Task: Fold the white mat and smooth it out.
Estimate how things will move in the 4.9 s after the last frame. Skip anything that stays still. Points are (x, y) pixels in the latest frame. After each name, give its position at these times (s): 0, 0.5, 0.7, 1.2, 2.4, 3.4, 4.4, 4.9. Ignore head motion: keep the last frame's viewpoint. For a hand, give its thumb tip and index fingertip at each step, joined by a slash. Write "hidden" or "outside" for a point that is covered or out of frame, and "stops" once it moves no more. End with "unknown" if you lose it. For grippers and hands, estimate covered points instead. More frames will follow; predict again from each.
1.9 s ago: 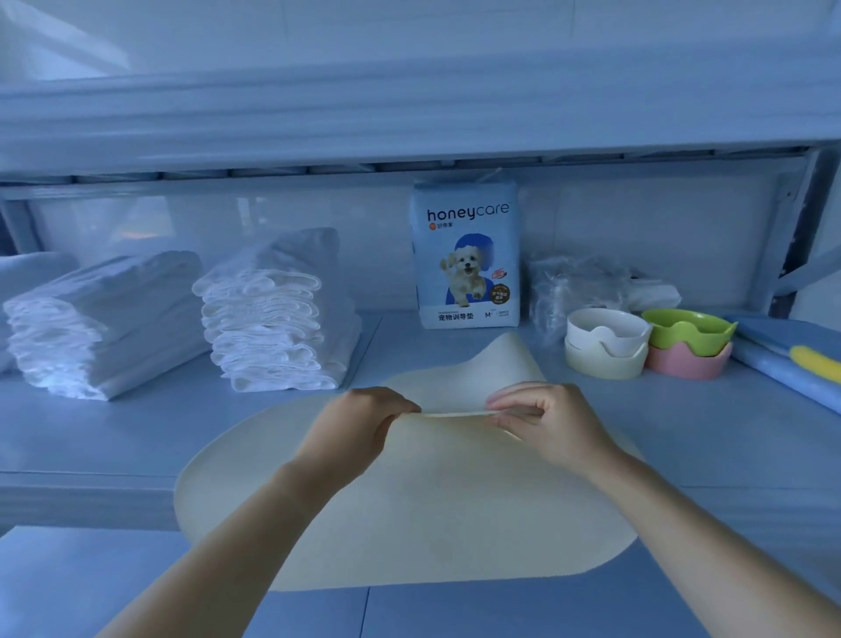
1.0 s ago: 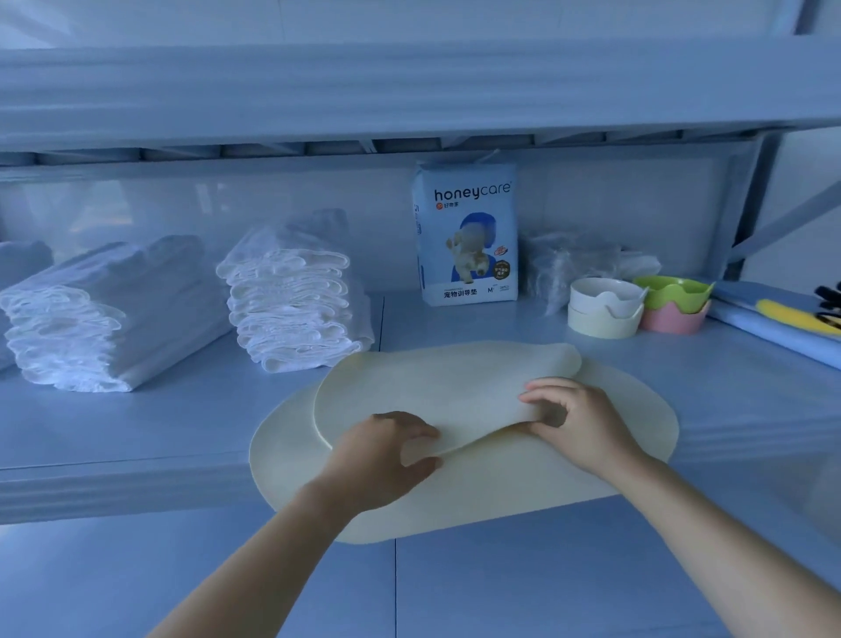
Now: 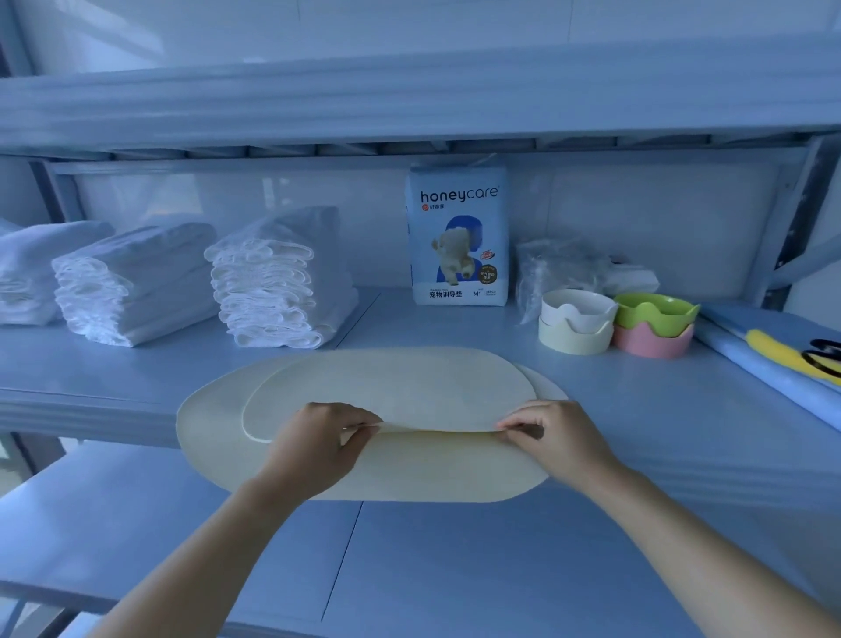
small white oval mat: (392, 392) (391, 409) (391, 417) (391, 417) (425, 395) (436, 396) (432, 397) (428, 397)
large white oval mat: (381, 445) (381, 445) (381, 445) (381, 445) (427, 419) stops
left hand: (368, 426)/(380, 425) (352, 465)/(366, 455) (352, 462)/(373, 442) (368, 386)/(379, 391) (420, 328)/(413, 332) (445, 357)/(445, 337) (430, 362)/(435, 342) (427, 360)/(431, 341)
right hand: (502, 434)/(495, 432) (483, 464)/(487, 451) (475, 442)/(478, 434) (439, 384)/(436, 377) (465, 328)/(471, 331) (460, 353)/(461, 340) (455, 361)/(464, 344) (444, 353)/(457, 337)

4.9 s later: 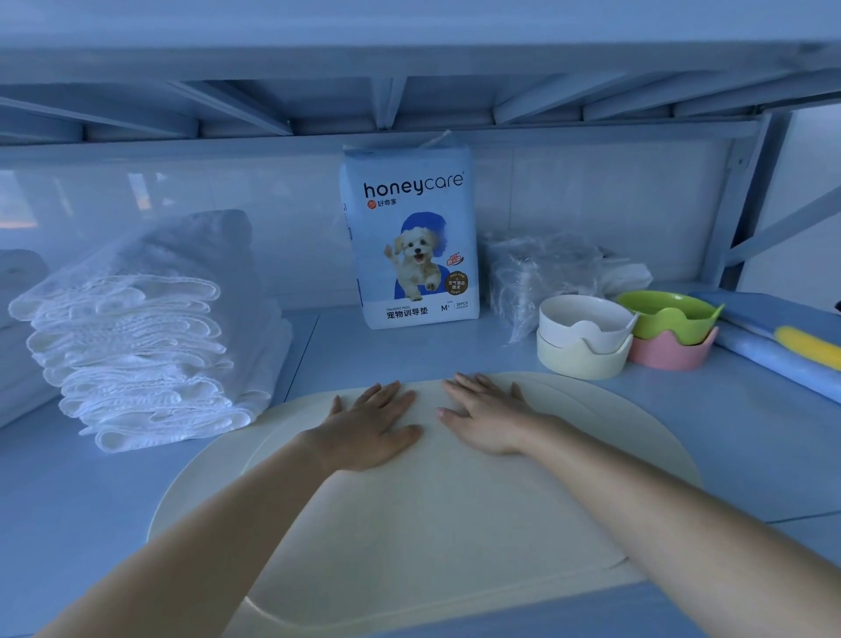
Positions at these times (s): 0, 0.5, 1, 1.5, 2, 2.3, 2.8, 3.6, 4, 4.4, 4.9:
large white oval mat: (427, 496) (425, 493) (428, 494) (430, 492) (435, 488) (440, 485) (448, 483) (449, 484) (453, 487) (449, 491) (436, 497)
left hand: (417, 423)/(412, 388) (416, 419)/(409, 385) (419, 412)/(408, 380) (413, 413)/(405, 380) (420, 423)/(412, 390) (399, 451)/(390, 416) (376, 492)/(359, 443) (332, 485)/(328, 448) (233, 508)/(234, 470) (230, 506)/(200, 426) (184, 503)/(184, 420)
right hand: (437, 408)/(444, 377) (427, 408)/(435, 377) (426, 409)/(433, 378) (432, 407)/(432, 376) (445, 406)/(458, 379) (438, 423)/(451, 388) (439, 447)/(443, 410) (424, 441)/(425, 406) (354, 474)/(353, 447) (342, 476)/(343, 451) (363, 487)/(365, 460)

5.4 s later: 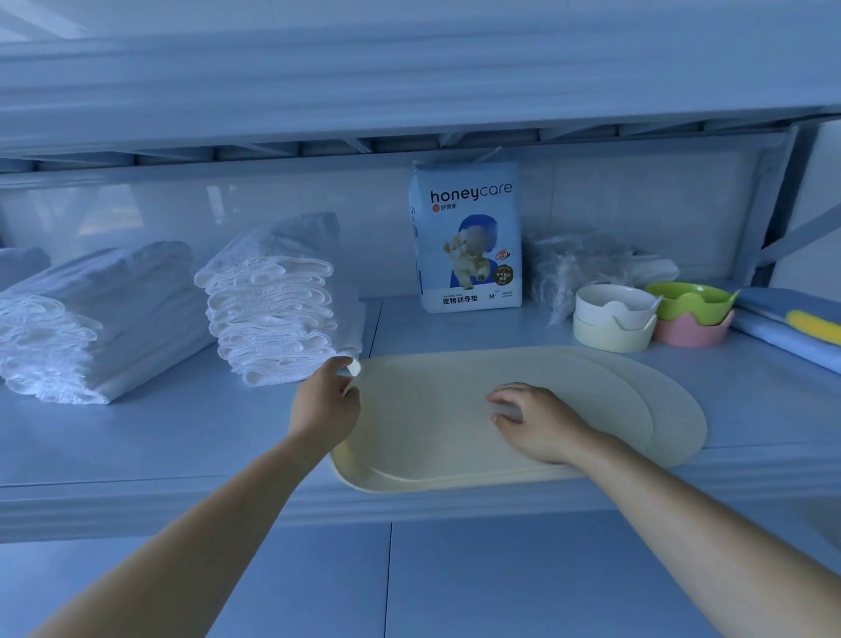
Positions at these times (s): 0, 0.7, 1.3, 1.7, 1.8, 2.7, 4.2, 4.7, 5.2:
small white oval mat: (497, 414) (547, 412) (538, 414) (559, 411) (561, 411) (574, 405) (532, 401) (515, 401) (520, 403)
large white oval mat: (513, 418) (552, 412) (525, 408) (555, 407) (557, 408) (570, 403) (531, 403) (518, 405) (521, 406)
left hand: (345, 388)/(350, 357) (506, 389)/(485, 350) (487, 412)/(503, 397) (562, 419)/(556, 397) (568, 421)/(556, 392) (567, 399)/(558, 381) (495, 344)/(489, 297) (476, 344)/(464, 333) (474, 365)/(449, 361)
right hand: (493, 412)/(487, 395) (505, 390)/(494, 379) (597, 383)/(570, 385) (649, 387)/(623, 386) (654, 388)/(626, 386) (632, 393)/(621, 378) (564, 360)/(553, 345) (510, 337)/(502, 322) (486, 338)/(451, 329)

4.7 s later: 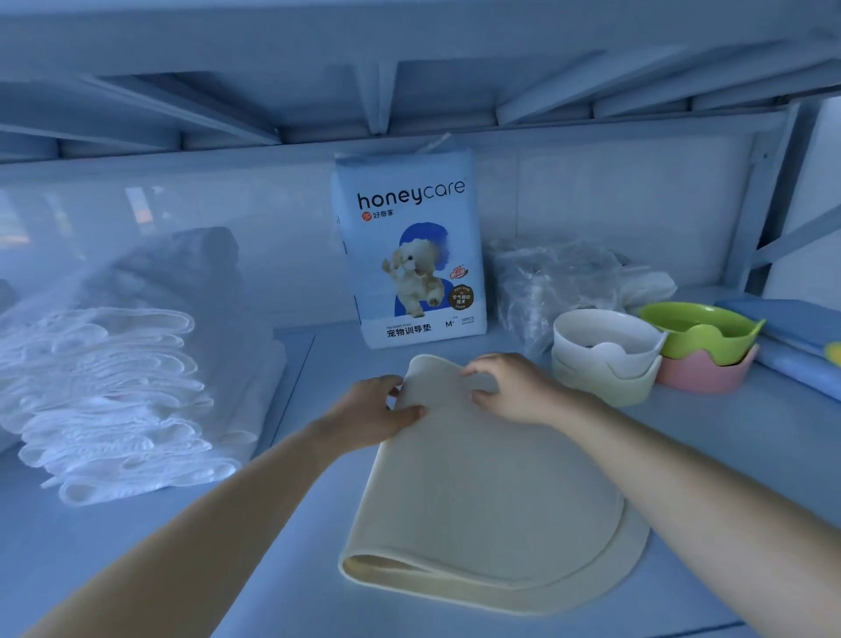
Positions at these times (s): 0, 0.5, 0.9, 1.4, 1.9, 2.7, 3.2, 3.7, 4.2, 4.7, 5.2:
small white oval mat: (480, 484) (485, 491) (472, 481) (435, 407) (438, 412) (440, 405) (449, 397) (458, 393) (450, 394) (435, 400) (438, 408)
large white oval mat: (484, 487) (487, 492) (474, 483) (435, 413) (439, 419) (443, 413) (448, 402) (455, 397) (450, 402) (435, 409) (437, 417)
left hand: (422, 407)/(409, 387) (416, 448)/(385, 435) (390, 467)/(379, 424) (383, 346)/(398, 323) (395, 378)/(400, 349) (427, 392)/(418, 372) (447, 459)/(449, 413) (460, 475)/(456, 417) (407, 402)/(414, 392) (381, 362)/(379, 338) (403, 363)/(394, 344)
right hand: (469, 394)/(458, 370) (437, 397)/(389, 385) (419, 398)/(408, 388) (449, 335)/(457, 328) (457, 358)/(454, 346) (455, 388)/(451, 365) (475, 457)/(449, 415) (484, 459)/(455, 415) (455, 381)/(445, 362) (437, 358)/(442, 336) (442, 363)/(449, 339)

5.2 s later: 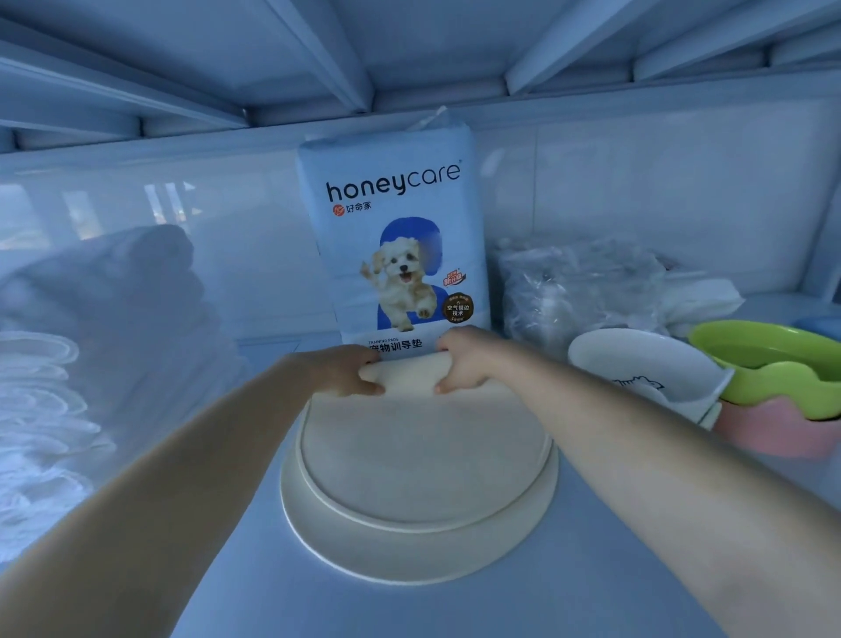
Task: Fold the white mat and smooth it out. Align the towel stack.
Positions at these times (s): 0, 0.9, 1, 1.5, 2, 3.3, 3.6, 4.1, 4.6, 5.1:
small white oval mat: (423, 445) (428, 426) (429, 429) (442, 427) (440, 432) hidden hidden hidden hidden hidden
large white oval mat: (422, 456) (425, 432) (427, 433) (440, 429) (437, 432) hidden hidden hidden hidden hidden
left hand: (384, 387)/(379, 362) (397, 405)/(395, 377) (400, 414)/(396, 384) (400, 444)/(396, 425) (285, 540)/(296, 512) outside outside outside outside outside
right hand: (430, 390)/(442, 359) (437, 390)/(443, 365) (441, 392)/(449, 375) (444, 440)/(454, 429) (306, 500)/(302, 495) outside outside outside outside outside

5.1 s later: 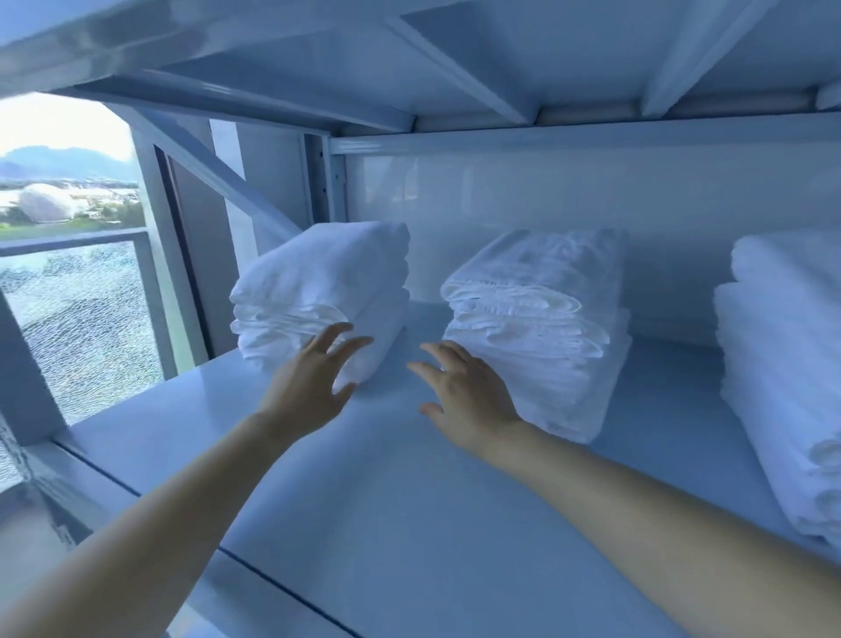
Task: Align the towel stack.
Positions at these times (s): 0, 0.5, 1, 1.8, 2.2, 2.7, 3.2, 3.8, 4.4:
short stack of white towels: (322, 300) (319, 300) (340, 288) (347, 283) (347, 283) (350, 284) stops
left hand: (349, 381)/(368, 336) (321, 383)/(319, 303) (333, 353)/(339, 292) (334, 332)/(347, 324) (329, 331)/(336, 324) (345, 341)/(351, 327) (355, 318)/(366, 303) (474, 381)/(496, 289) (487, 396)/(511, 338)
right hand: (417, 399)/(406, 354) (350, 369)/(340, 305) (360, 354)/(355, 297) (365, 336)/(368, 290) (371, 348)/(373, 324) (374, 345)/(377, 326) (397, 342)/(394, 316) (505, 384)/(496, 328) (560, 439)/(553, 380)

